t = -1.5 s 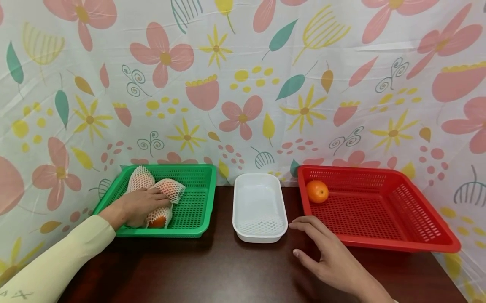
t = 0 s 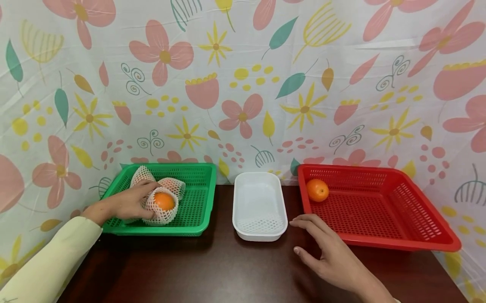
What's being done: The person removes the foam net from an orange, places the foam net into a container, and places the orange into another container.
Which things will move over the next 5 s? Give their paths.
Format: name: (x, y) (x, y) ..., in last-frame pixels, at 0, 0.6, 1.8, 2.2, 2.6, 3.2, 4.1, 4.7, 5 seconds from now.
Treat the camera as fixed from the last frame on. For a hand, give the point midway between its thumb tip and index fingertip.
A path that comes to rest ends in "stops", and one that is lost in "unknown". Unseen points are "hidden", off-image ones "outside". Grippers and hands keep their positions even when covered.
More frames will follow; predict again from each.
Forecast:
orange: (162, 205) (166, 200) (196, 214) (209, 222) (218, 225) (234, 232) (247, 237) (253, 239) (258, 240)
white foam net: (160, 208) (168, 202) (201, 215) (213, 224) (222, 226) (239, 233) (248, 239) (253, 240) (254, 240)
left hand: (168, 200) (174, 197) (203, 212) (218, 220) (226, 221) (241, 230) (255, 236) (261, 239) (264, 240)
right hand: (300, 238) (299, 239) (298, 238) (297, 238) (294, 236) (283, 243) (274, 247) (270, 250) (269, 249)

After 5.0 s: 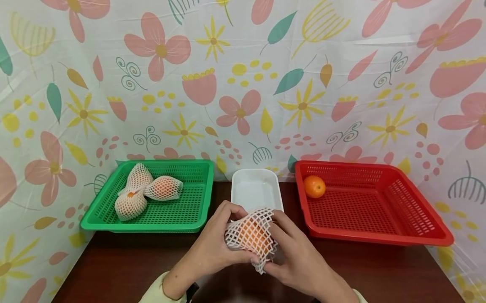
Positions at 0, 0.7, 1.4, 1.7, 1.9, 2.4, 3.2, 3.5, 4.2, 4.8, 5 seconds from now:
orange: (256, 237) (263, 234) (266, 230) (267, 230) (267, 229) (267, 229) (270, 231) (274, 230) (286, 221) (293, 215) (297, 214)
white foam net: (252, 237) (254, 233) (255, 229) (255, 229) (255, 229) (256, 228) (258, 230) (255, 228) (246, 220) (248, 207) (249, 204)
left hand: (262, 237) (258, 234) (255, 230) (256, 230) (256, 231) (257, 231) (258, 235) (255, 228) (244, 218) (244, 207) (245, 202)
right hand: (267, 246) (273, 242) (274, 232) (274, 232) (274, 232) (274, 230) (276, 231) (278, 232) (289, 221) (296, 213) (300, 212)

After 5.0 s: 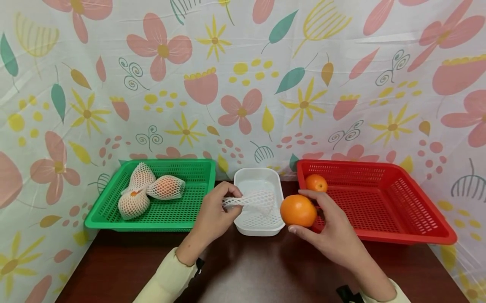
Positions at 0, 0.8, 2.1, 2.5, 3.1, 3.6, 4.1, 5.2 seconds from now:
orange: (298, 212) (313, 205) (326, 192) (326, 191) (321, 195) (321, 198) (319, 203) (319, 206)
white foam net: (251, 203) (256, 199) (259, 205) (260, 204) (259, 201) (261, 206) stops
left hand: (247, 201) (253, 196) (258, 205) (263, 204) (257, 197) (259, 202) stops
right hand: (301, 211) (317, 204) (328, 193) (329, 195) (324, 197) (325, 199) stops

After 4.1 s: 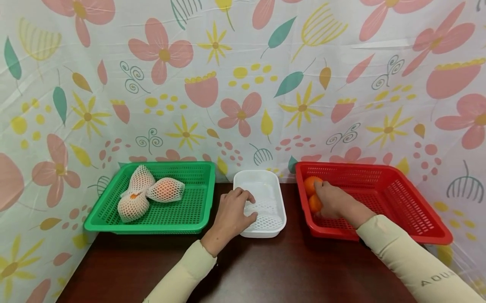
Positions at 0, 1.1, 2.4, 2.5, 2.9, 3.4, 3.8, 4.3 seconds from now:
left hand: (262, 208) (260, 206) (254, 205) (253, 205) (247, 204) (238, 204) (232, 203) (224, 201)
right hand: (323, 202) (321, 204) (327, 199) (326, 197) (322, 196) (315, 200) (310, 209) (301, 219)

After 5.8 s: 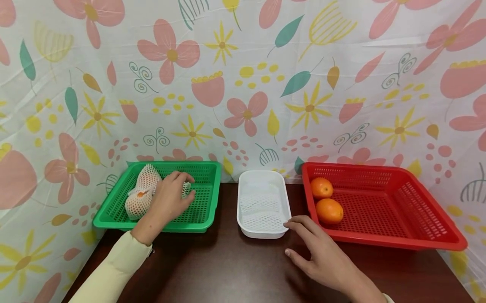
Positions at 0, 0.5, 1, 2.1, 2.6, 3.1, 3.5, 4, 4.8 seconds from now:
orange: (170, 188) (170, 188) (170, 188) (173, 189) (174, 189) (175, 188) (176, 187) (177, 184) (183, 179)
white foam net: (184, 189) (184, 189) (184, 189) (176, 188) (178, 187) (179, 187) (180, 186) (181, 183) (189, 178)
left hand: (202, 186) (196, 178) (192, 179) (189, 185) unknown

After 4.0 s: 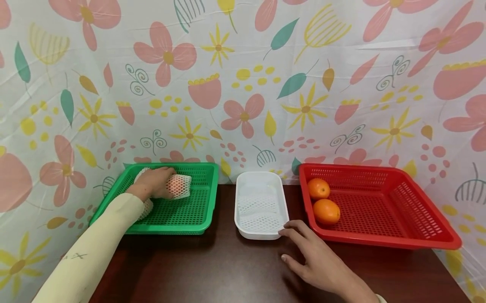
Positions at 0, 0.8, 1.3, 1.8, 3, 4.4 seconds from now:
orange: (174, 186) (179, 181) (180, 178) (183, 176) (199, 188) (224, 212)
white foam net: (177, 186) (182, 181) (183, 178) (186, 176) (201, 188) (225, 212)
left hand: (184, 185) (189, 182) (190, 177) (192, 175) (208, 187) (234, 213)

